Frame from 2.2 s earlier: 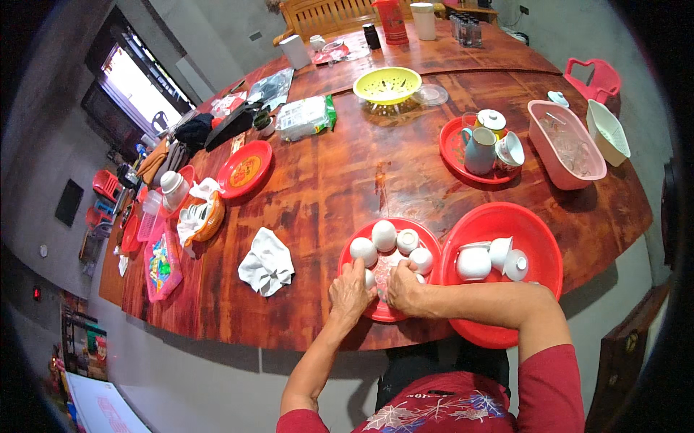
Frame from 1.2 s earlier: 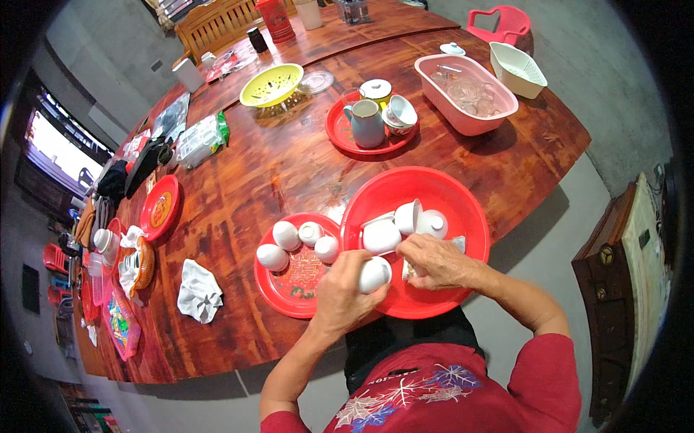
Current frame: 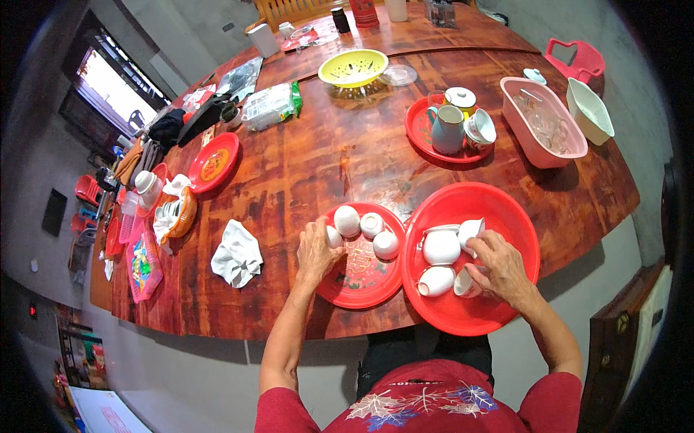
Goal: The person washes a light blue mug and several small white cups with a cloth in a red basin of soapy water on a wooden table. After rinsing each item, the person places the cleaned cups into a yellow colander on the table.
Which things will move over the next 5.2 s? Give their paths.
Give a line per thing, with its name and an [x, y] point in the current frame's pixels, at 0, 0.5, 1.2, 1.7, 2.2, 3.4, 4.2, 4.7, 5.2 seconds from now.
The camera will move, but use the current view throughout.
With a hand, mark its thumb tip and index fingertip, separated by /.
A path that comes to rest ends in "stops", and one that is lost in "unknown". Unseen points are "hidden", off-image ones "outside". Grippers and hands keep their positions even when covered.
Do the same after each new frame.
grey dishcloth: [515, 275] [515, 275] [515, 275] [515, 275] [495, 253] [493, 250] [501, 252] [501, 252] [489, 247]
small white cup: [331, 236] [317, 242] [455, 293] [457, 300] [468, 299] [460, 303] stops
small white cup: [347, 221] [347, 221] [347, 221] [347, 221] [347, 221] [390, 247] [464, 260] [454, 268] [454, 268]
small white cup: [476, 249] [493, 246] [494, 235] stops
left hand: [337, 245]/[323, 218] [338, 247]/[319, 230] [461, 304]/[458, 276] [459, 312]/[460, 282] [467, 311]/[465, 279] [412, 261]/[396, 228] [476, 270]/[463, 245] [397, 245]/[391, 213] [386, 257]/[383, 229]
right hand: [471, 268]/[472, 247] [493, 240]/[496, 218] [488, 283]/[491, 260] [490, 268]/[488, 258] [489, 242]/[487, 229] [497, 267]/[497, 254] [473, 281]/[475, 251] [483, 281]/[483, 250] [499, 261]/[496, 252]

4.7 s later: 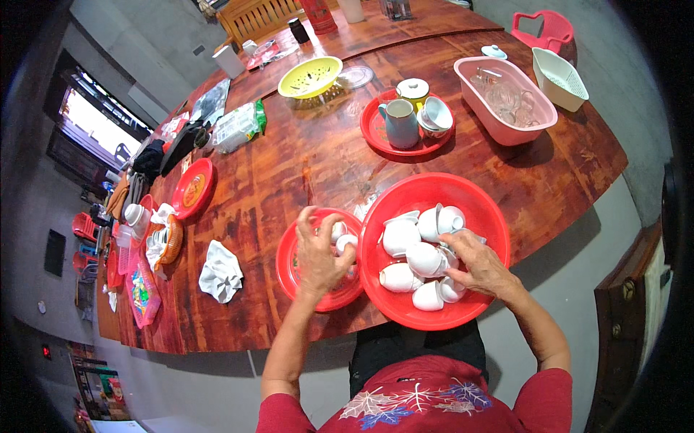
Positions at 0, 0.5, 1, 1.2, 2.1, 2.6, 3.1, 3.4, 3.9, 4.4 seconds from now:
grey dishcloth: [468, 238] [456, 236] [457, 237] hidden hidden hidden [460, 237] [453, 231] [442, 250] [458, 242]
small white cup: [338, 231] [334, 229] [309, 218] [373, 238] [382, 245] [387, 243] stops
small white cup: [347, 245] [348, 245] [325, 243] [390, 271] [392, 277] stops
small white cup: [450, 220] [450, 220] [450, 220] [450, 220] [450, 220] [450, 220] [439, 236] [432, 245] [420, 261] [435, 240]
left hand: [356, 247]/[344, 217] [356, 258]/[349, 232] [341, 261]/[329, 228] [392, 289]/[393, 251] [435, 278]/[429, 259] [457, 268]/[448, 260] [462, 251]/[462, 242] [461, 249]/[464, 239] [449, 260]/[453, 251] [428, 239]/[434, 223]
right hand: [451, 271]/[445, 240] [468, 249]/[464, 240] [459, 246]/[463, 242] [459, 245]/[462, 241] [464, 251]/[468, 249] [469, 254]/[470, 250] [473, 254]/[471, 235] [460, 238]/[458, 220] [452, 267]/[450, 247] [457, 250]/[460, 223]

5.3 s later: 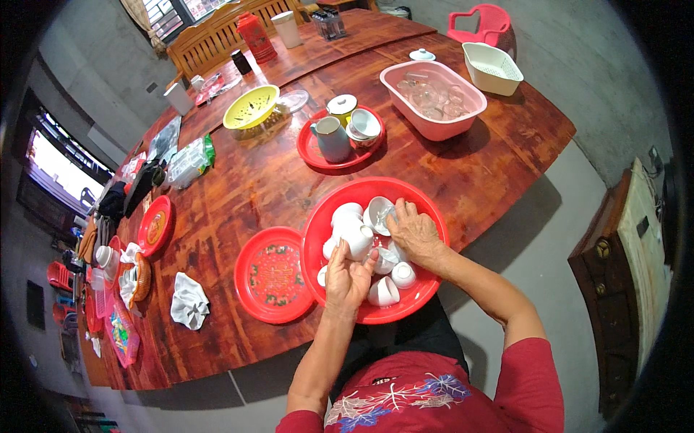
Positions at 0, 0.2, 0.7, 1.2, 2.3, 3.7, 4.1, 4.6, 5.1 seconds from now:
grey dishcloth: [386, 220] [396, 226] [356, 235] [369, 247] [388, 250] [386, 246] [399, 225] [401, 236] [371, 244]
small white cup: [359, 241] [352, 239] [346, 230] [353, 234] [370, 262] [372, 256] [352, 246] [349, 245] [349, 236]
left hand: [341, 240]/[348, 229] [333, 239]/[343, 226] [337, 237]/[352, 222] [339, 235]/[350, 225] [388, 269]/[367, 214] [386, 244]/[372, 244] [343, 231]/[349, 230] [327, 231]/[346, 225] [350, 229]/[353, 221]
right hand: [400, 230]/[399, 219] [403, 240]/[400, 230] [363, 247]/[355, 223] [376, 266]/[365, 247] [392, 258]/[380, 247] [381, 266]/[376, 258] [409, 230]/[399, 220] [408, 241]/[403, 230] [377, 246]/[368, 238]

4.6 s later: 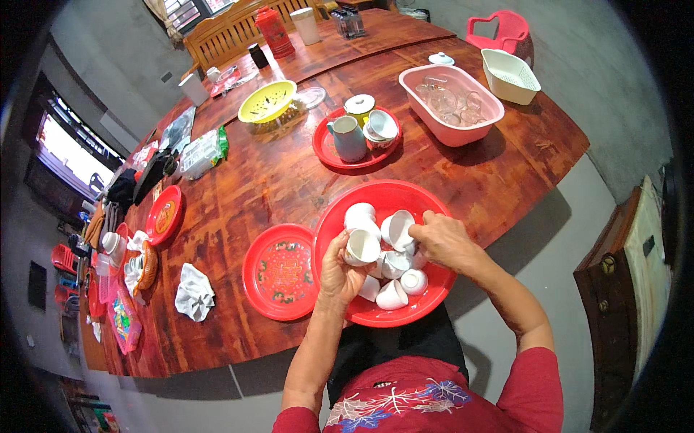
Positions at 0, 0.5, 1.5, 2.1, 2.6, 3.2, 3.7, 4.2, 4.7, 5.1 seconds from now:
grey dishcloth: [413, 240] [384, 246] [422, 242] [419, 230] [407, 233] [390, 229] [406, 229] [375, 240] [362, 243] [386, 214]
white flared tea bowl: [398, 229] [398, 229] [398, 229] [398, 229] [398, 229] [392, 223] [393, 232] [374, 240] [360, 235] [363, 233]
small white cup: [362, 247] [362, 238] [310, 237] [278, 240] [268, 241] [260, 245] [266, 241] stops
left hand: [341, 231]/[360, 226] [363, 230]/[367, 222] [323, 239]/[300, 226] [289, 243]/[266, 230] [280, 246]/[253, 232] [273, 244]/[250, 242] [302, 237]/[287, 224] [351, 215]/[377, 219] [335, 214]/[357, 213] [330, 213]/[357, 213]
right hand: [420, 246]/[416, 235] [390, 249]/[381, 241] [435, 247]/[431, 234] [426, 240]/[428, 233] [415, 239]/[418, 231] [391, 244]/[395, 229] [404, 237]/[405, 228] [382, 248]/[373, 231] [366, 242]/[358, 238] [391, 219]/[387, 207]

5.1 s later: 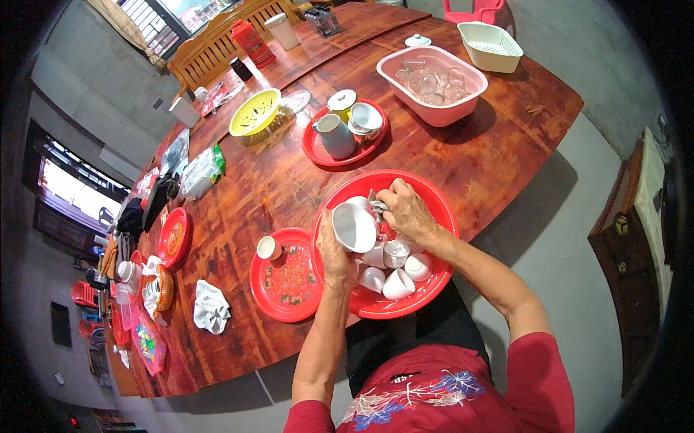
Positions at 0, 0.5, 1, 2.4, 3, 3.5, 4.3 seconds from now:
grey dishcloth: [378, 205] [371, 206] [360, 228] [359, 198] [362, 204] [362, 203] [365, 232]
white flared tea bowl: [354, 227] [341, 220] [356, 217] [362, 221] [367, 230] [365, 231] [355, 206]
left hand: [320, 213]/[347, 209] [313, 210]/[338, 200] [334, 203]/[347, 204] [367, 211]/[356, 197] [346, 218]/[349, 203] [336, 213]/[354, 203] [341, 212]/[364, 200]
right hand: [384, 209]/[378, 198] [386, 213]/[373, 200] [366, 225]/[356, 221] [364, 205]/[362, 195] [370, 210]/[360, 200] [373, 208]/[365, 200] [378, 244]/[370, 223]

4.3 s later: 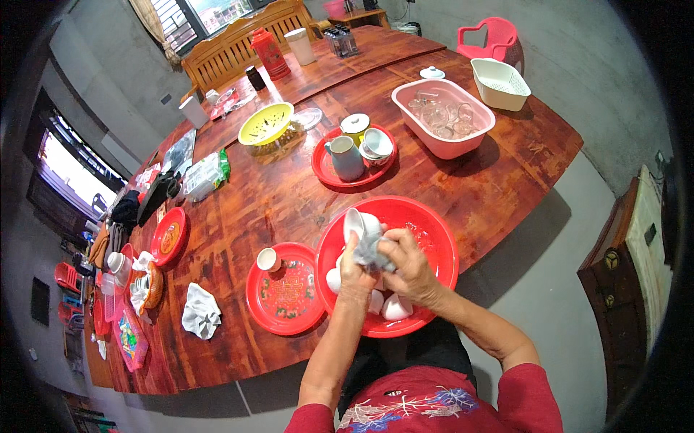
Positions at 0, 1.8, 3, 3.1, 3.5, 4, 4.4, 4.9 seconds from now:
grey dishcloth: [371, 253] [392, 256] [395, 235] [395, 244] [393, 247] [392, 277] [393, 262] [384, 222]
white flared tea bowl: [361, 227] [380, 237] [262, 288] stops
small white patterned cup: [395, 276] [395, 276] [395, 276] [395, 276] [395, 276] [395, 276] [380, 275] [370, 258]
left hand: [346, 232]/[369, 223] [388, 243]/[380, 219] [247, 287]/[253, 289] [245, 287]/[249, 287] [248, 284]/[234, 284] [336, 273]/[337, 268] [368, 261]/[367, 254] [349, 243]/[366, 248]
right hand: [382, 265]/[378, 245] [392, 261]/[385, 256] [406, 242]/[407, 238] [406, 250]/[403, 244] [402, 251]/[397, 245] [395, 286]/[399, 274] [389, 278]/[395, 265] [390, 233]/[390, 230]

